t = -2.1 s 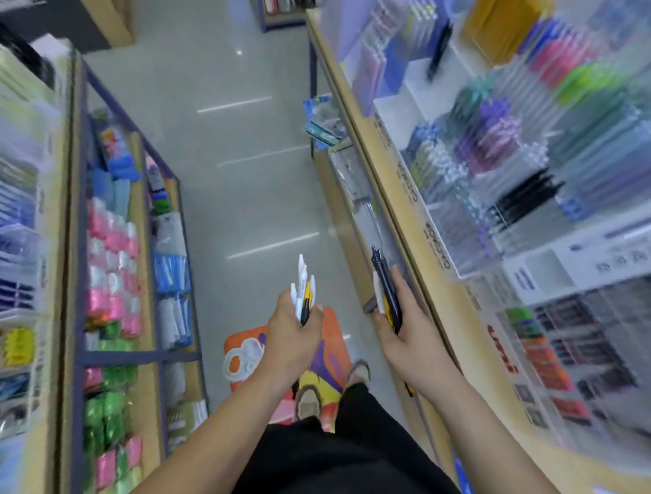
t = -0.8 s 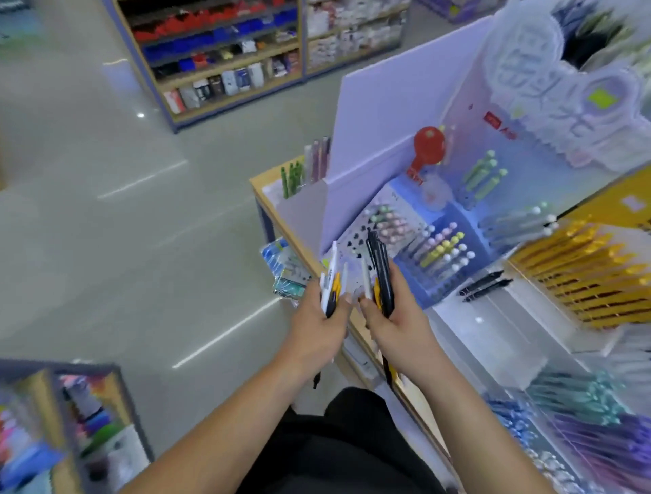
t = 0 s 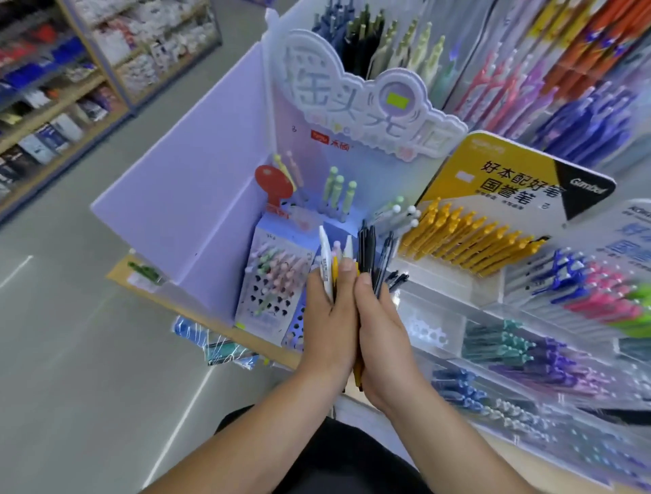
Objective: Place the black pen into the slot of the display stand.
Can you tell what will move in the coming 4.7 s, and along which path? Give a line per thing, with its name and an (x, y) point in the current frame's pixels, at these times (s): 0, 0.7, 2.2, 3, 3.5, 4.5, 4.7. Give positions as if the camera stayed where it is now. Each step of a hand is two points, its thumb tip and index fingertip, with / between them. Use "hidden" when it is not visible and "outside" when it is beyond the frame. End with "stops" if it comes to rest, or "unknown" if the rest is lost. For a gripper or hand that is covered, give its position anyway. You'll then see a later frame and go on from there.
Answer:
bunch of white, black and yellow pens: (334, 280) (399, 274) (408, 301) (365, 289) (376, 291) (374, 288) (369, 290)
bunch of mostly black pens: (370, 270) (436, 260) hidden hidden hidden hidden hidden
black pen: hidden hidden (430, 331) (426, 292) (447, 284) (444, 298) (430, 292)
black pen: hidden hidden (479, 275) (461, 284) (508, 272) (473, 287) (462, 286)
left hand: (350, 263)/(355, 264) (441, 262)/(443, 277) (438, 304)/(437, 299) (390, 283)/(378, 284) (398, 291)/(395, 287) (400, 288)/(389, 283) (393, 287)/(382, 279)
right hand: (353, 274)/(341, 264) (442, 260)/(419, 249) (461, 283)/(452, 292) (445, 285)/(446, 281) (483, 270)/(482, 274) (450, 289)/(452, 280) (437, 288)/(444, 288)

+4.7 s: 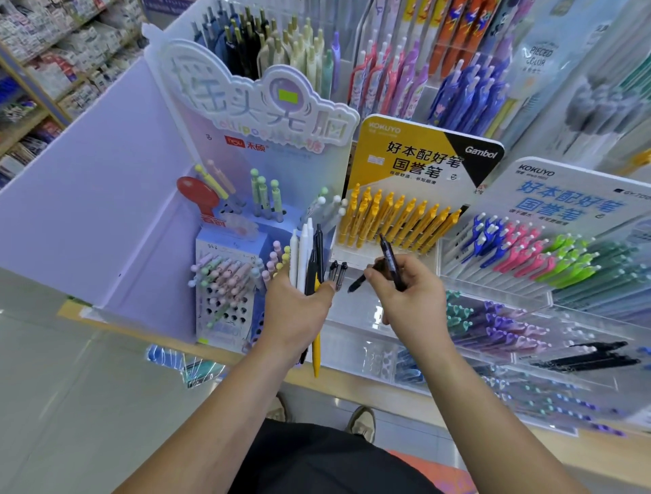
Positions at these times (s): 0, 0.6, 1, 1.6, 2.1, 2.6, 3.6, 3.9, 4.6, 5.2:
bunch of white, black and yellow pens: (308, 283) (308, 281) (304, 284) (307, 281) (319, 278) (320, 276) (321, 274) (322, 270) (323, 268) (330, 254)
black pen: (365, 276) (364, 275) (355, 280) stops
black pen: (393, 265) (388, 270) (375, 274) (361, 268) (397, 283) (383, 279) (358, 279) (359, 281) hidden hidden
yellow pen: hidden hidden hidden hidden hidden hidden hidden hidden (360, 308) (370, 276)
left hand: (331, 277)/(320, 271) (328, 279)/(320, 271) (330, 281)/(323, 285) (331, 276)/(323, 277) (346, 279)/(338, 278) (346, 278)/(336, 278) (346, 273)/(343, 281) (347, 267)/(342, 274) (350, 259)/(343, 265) (357, 253)/(357, 254)
right hand: (371, 270)/(377, 269) (372, 268)/(380, 267) (359, 273)/(372, 274) (346, 269)/(353, 271) (393, 266)/(391, 259) (384, 275)/(393, 249) (363, 275)/(365, 272) (360, 274)/(371, 271) (373, 334)/(370, 339) (366, 286)/(377, 276)

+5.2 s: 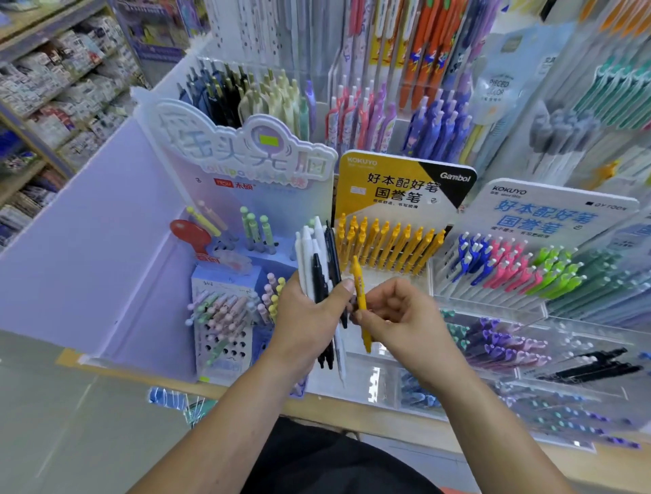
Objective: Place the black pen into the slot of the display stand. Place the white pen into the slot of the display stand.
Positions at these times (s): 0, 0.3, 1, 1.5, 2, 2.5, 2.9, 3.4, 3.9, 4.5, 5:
bunch of white, black and yellow pens: (320, 283) (319, 272) (305, 267) (309, 276) (319, 288) (345, 304) (321, 319) (310, 325) (311, 317) (313, 314) (290, 331)
yellow pen: (361, 303) (349, 294) (379, 235) (368, 245) hidden hidden hidden hidden hidden hidden hidden
black pen: hidden hidden hidden hidden hidden (395, 291) (394, 295) (376, 298) (363, 305) stops
left hand: (347, 281)/(347, 281) (346, 276)/(343, 268) (331, 265)/(326, 257) (335, 273)/(331, 275) (345, 288)/(343, 293) (373, 304)/(369, 304) (342, 311)/(337, 309) (332, 313)/(326, 312) (336, 307)/(329, 305) (337, 304)/(330, 304) (317, 326)/(309, 326)
right hand: (358, 313)/(368, 301) (350, 293)/(345, 261) (382, 232)/(391, 223) (364, 245)/(372, 237) (355, 253)/(377, 241) (410, 266)/(408, 272) (397, 289)/(404, 276) (378, 297)/(381, 281) (367, 304)/(367, 292) (341, 359)/(344, 341) (349, 362)/(351, 348)

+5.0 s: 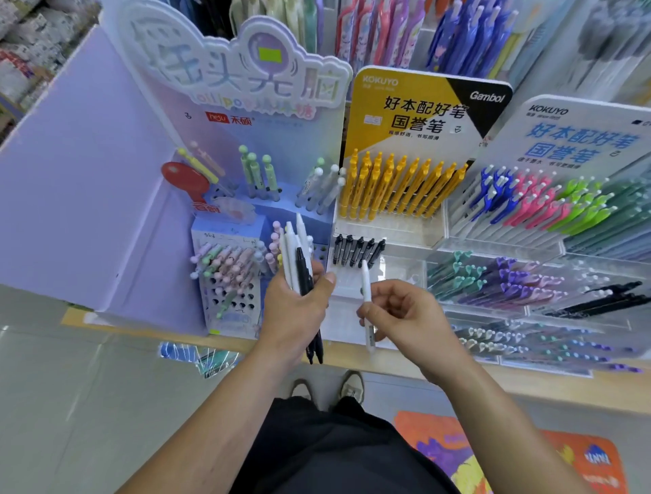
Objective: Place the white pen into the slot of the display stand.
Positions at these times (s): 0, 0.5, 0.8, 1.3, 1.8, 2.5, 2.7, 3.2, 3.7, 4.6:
bunch of white, black and yellow pens: (302, 279) (298, 302) (289, 315) (286, 315) (281, 311) (346, 319) (346, 312) (349, 306) (313, 301) (278, 321)
white pen: (367, 304) (356, 310) (358, 295) (347, 307) (329, 301) hidden hidden hidden hidden (329, 305)
white pen: hidden hidden hidden hidden hidden (366, 282) (386, 272) (388, 260) (390, 290) (348, 298)
left hand: (330, 273)/(322, 273) (325, 307)/(319, 301) (316, 311)/(309, 308) (310, 314)/(303, 308) (308, 312)/(301, 308) (379, 322)/(383, 323) (377, 307)/(384, 298) (376, 303)/(375, 303) (337, 285)/(335, 291) (306, 304)/(298, 313)
right hand: (365, 307)/(366, 294) (341, 319)/(341, 315) (351, 300)/(355, 286) (339, 311)/(342, 307) (324, 303)/(333, 317) (367, 293)/(367, 313) (381, 286)/(372, 285) (389, 266)/(399, 249) (384, 291)/(379, 284) (346, 300)/(344, 288)

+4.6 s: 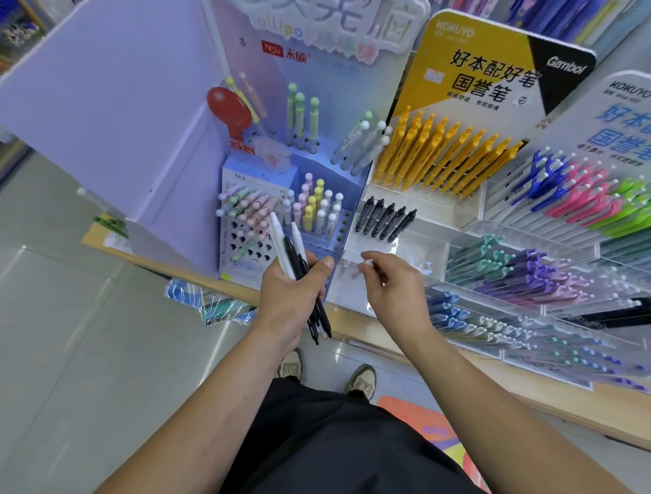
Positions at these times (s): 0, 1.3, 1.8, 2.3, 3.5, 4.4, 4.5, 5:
bunch of white, black and yellow pens: (296, 270) (335, 265) (367, 258) (335, 263) (318, 281) stops
white pen: hidden hidden (383, 243) (398, 252) (369, 266) (373, 264) (370, 277) (361, 270)
left hand: (327, 259)/(317, 267) (364, 258)/(359, 259) (398, 246)/(396, 241) (366, 247)/(361, 249) (347, 266)/(338, 276) (347, 269)/(338, 277) (347, 271)/(339, 278) (344, 266)/(340, 274)
right hand: (365, 264)/(364, 253) (366, 291)/(361, 284) (401, 290)/(402, 270) (438, 276)/(433, 268) (370, 271)/(369, 270) (374, 268)/(372, 263) (375, 278)/(371, 276) (361, 277)/(369, 291)

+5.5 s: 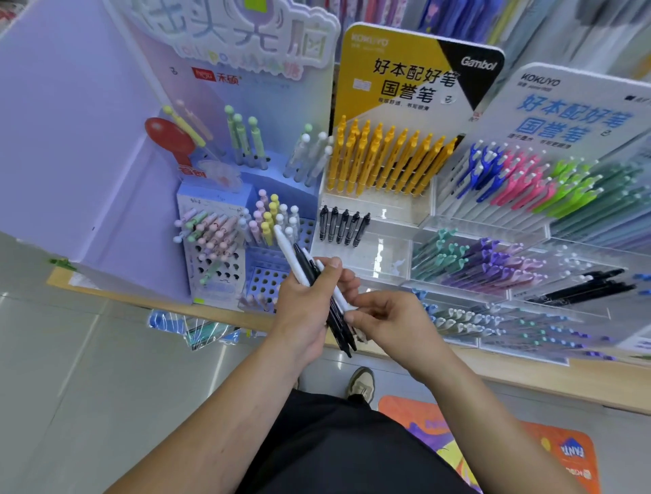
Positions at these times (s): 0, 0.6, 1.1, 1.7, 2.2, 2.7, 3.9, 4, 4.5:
bunch of white, black and yellow pens: (313, 283) (311, 287) (292, 297) (289, 299) (294, 296) (293, 287) (302, 276) (299, 278) (302, 292)
white pen: (343, 304) (376, 284) (360, 278) (353, 279) (346, 277) (338, 279) hidden hidden hidden
white pen: hidden hidden hidden hidden hidden hidden (375, 275) (390, 271) (375, 277)
left hand: (336, 262)/(339, 269) (333, 273)/(330, 282) (315, 280)/(312, 288) (313, 283)/(311, 289) (319, 283)/(319, 288) (317, 276)/(317, 280) (322, 260)/(324, 267) (316, 265)/(319, 271) (318, 272)/(323, 282)
right hand: (349, 313)/(345, 307) (389, 284)/(381, 274) (366, 281)/(359, 271) (363, 282)/(354, 272) (338, 280)/(349, 273) (335, 283)/(340, 282) (398, 288)/(396, 282) (404, 277)/(403, 270) (391, 282)/(383, 264)

